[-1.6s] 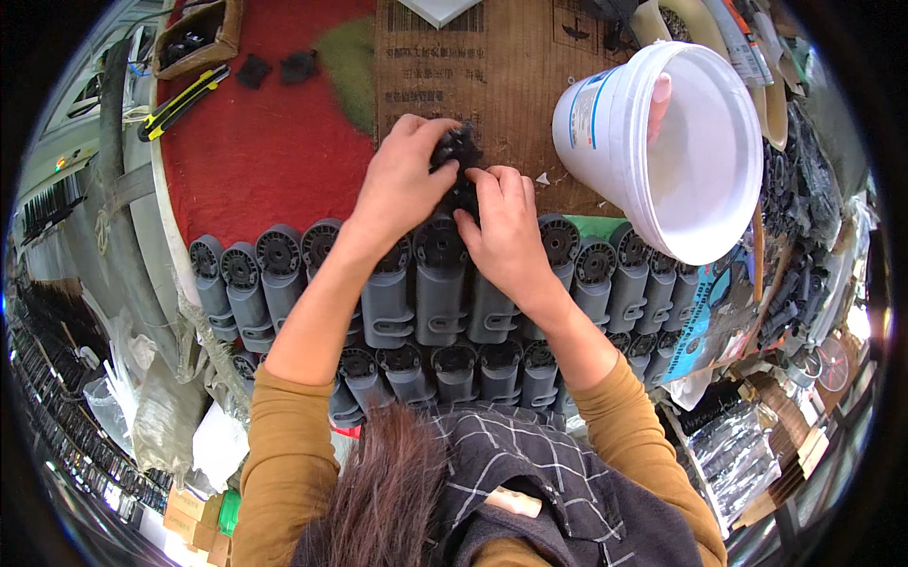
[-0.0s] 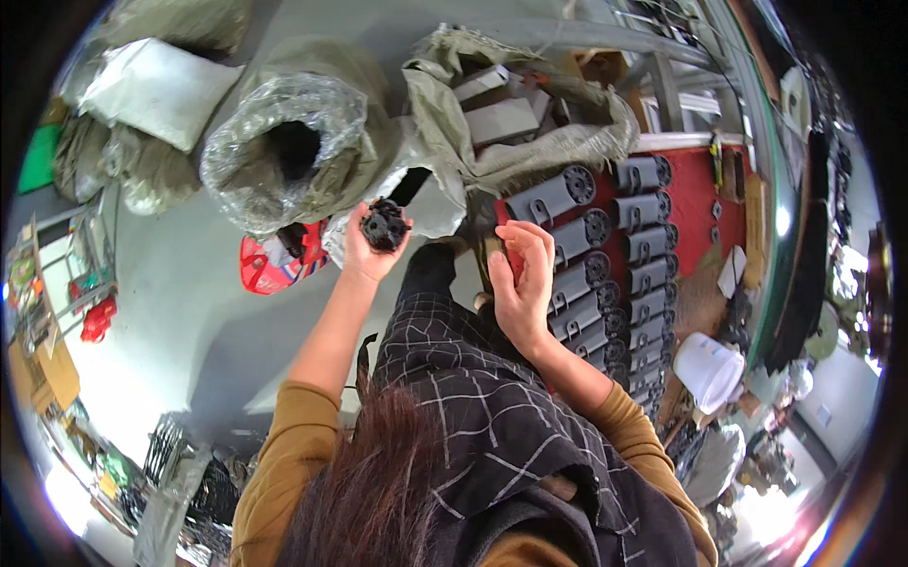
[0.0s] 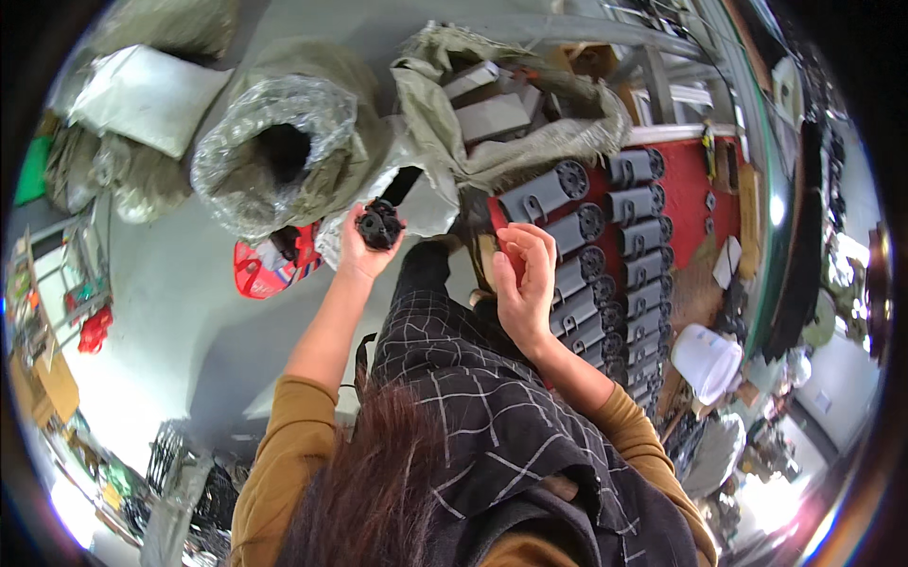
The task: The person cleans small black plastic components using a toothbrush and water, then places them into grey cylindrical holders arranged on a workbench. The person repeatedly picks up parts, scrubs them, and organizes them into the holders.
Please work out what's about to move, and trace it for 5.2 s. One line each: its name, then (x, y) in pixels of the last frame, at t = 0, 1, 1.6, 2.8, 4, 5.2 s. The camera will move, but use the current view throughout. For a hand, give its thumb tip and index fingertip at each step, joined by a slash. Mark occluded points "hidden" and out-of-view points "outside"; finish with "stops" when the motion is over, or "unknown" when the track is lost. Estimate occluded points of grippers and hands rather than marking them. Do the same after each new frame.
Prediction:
left hand: (357, 202)/(375, 201) (395, 164)/(386, 151) (589, 333)/(598, 317) (625, 481)/(612, 487) (676, 425)/(685, 418) (733, 445)/(729, 443)
right hand: (496, 257)/(504, 235) (593, 445)/(597, 446) (694, 377)/(691, 377) (601, 490)/(608, 482) (649, 451)/(647, 460) (696, 490)/(697, 489)

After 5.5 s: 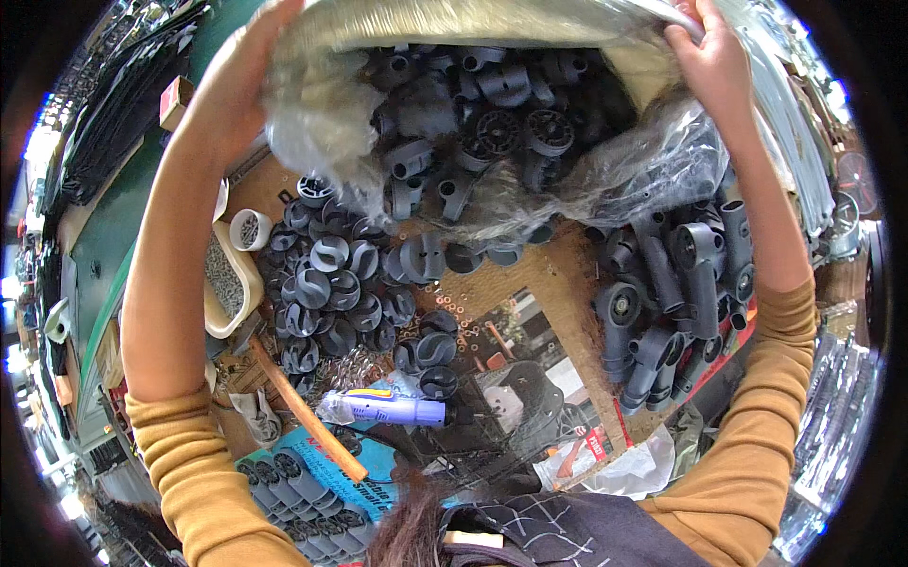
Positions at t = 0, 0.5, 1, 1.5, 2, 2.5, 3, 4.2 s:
wooden-handled hammer: (301, 407) (301, 407) (301, 407) (301, 407) (301, 407) (301, 407) (290, 401) (205, 394)
plastic-lined woven sack of parts: (490, 106) (464, 175) (455, 227) (429, 480) stops
purple electric screwdriver: (394, 410) (394, 410) (394, 410) (394, 410) (394, 410) (393, 399) (397, 357) (397, 357)
grey cylindrical holder: (364, 531) (364, 531) (364, 531) (364, 531) (364, 531) (364, 531) (364, 531) (378, 499)
left hand: (293, 11)/(315, 21) (436, 213)/(444, 169) (398, 92)/(387, 72) (408, 144)/(411, 116) (415, 259)/(399, 209) (376, 561)/(377, 559) (477, 497)/(467, 485) (433, 480)/(419, 473)
right hand: (665, 9)/outside (512, 110)/(513, 74) (508, 123)/(508, 81) (504, 134)/(505, 87) (461, 216)/(476, 165) (430, 425)/(411, 408) (353, 440)/(356, 394) (404, 534)/(381, 532)

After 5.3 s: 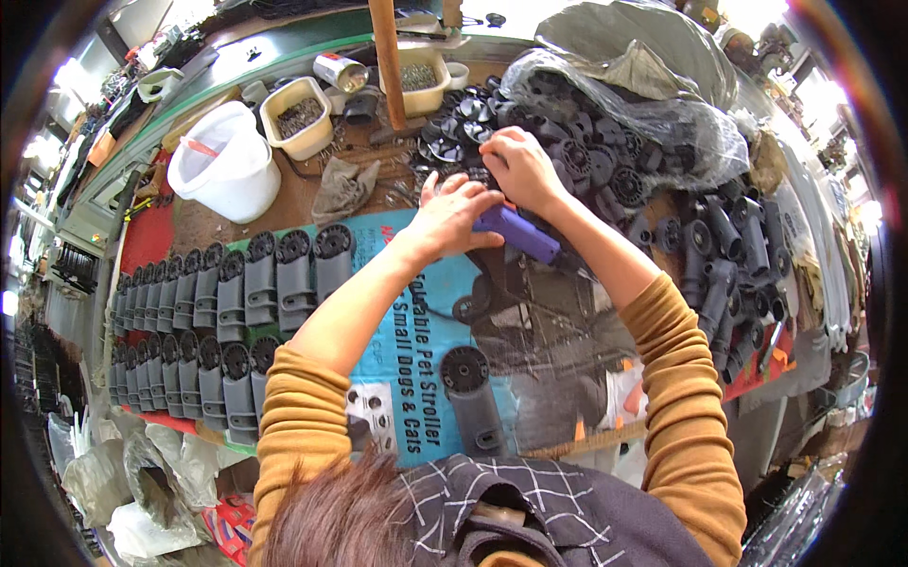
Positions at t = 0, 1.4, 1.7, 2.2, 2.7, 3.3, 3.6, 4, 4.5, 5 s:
purple electric screwdriver: (514, 230) (457, 235) stops
grey cylindrical holder: (472, 400) (472, 400) (472, 400) (472, 400) (472, 400) (491, 392) stops
small metal spring: hidden hidden hidden hidden hidden hidden hidden hidden (531, 201) (514, 241)
left hand: (497, 238)/(500, 197) (445, 187)/(462, 165) (475, 207)/(483, 195) (539, 220)/(546, 216) (457, 350)/(444, 294) (500, 390)/(469, 327) (499, 391)/(466, 329) (503, 391)/(469, 327) (504, 331)/(478, 278) (495, 229)/(498, 223)
right hand: (488, 155)/(486, 151) (521, 196)/(509, 179) (554, 181)/(564, 177) (574, 175)/(578, 176) (592, 269)/(589, 242) (555, 324)/(553, 303) (568, 307)/(567, 302) (610, 172)/(611, 169) (532, 201)/(533, 202) (530, 255)/(533, 248)

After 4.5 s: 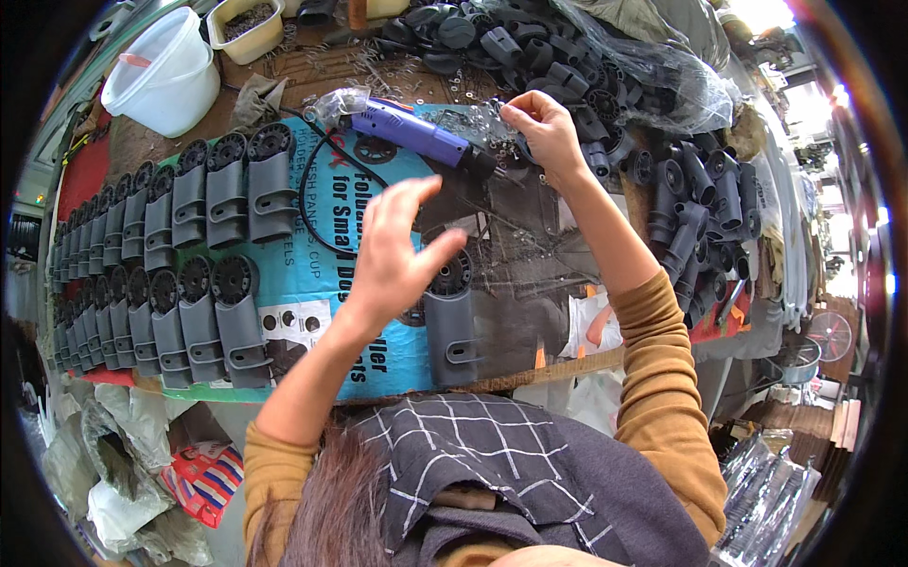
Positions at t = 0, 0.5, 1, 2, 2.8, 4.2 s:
small metal spring: (498, 108) (478, 143) (461, 175) (450, 274) hidden hidden
round grey plastic joint cap: hidden hidden hidden (591, 159) (558, 145) (455, 271)
left hand: (461, 241)/(433, 181) (457, 127)/(460, 122) (454, 186)/(452, 171) (458, 322)/(420, 251) (466, 271)/(452, 228) (456, 316)/(428, 251)
right hand: (500, 107)/(500, 109) (496, 158)/(500, 151) (472, 188)/(469, 160) (575, 178)/(585, 178) (555, 140)/(568, 132) (463, 288)/(462, 255)

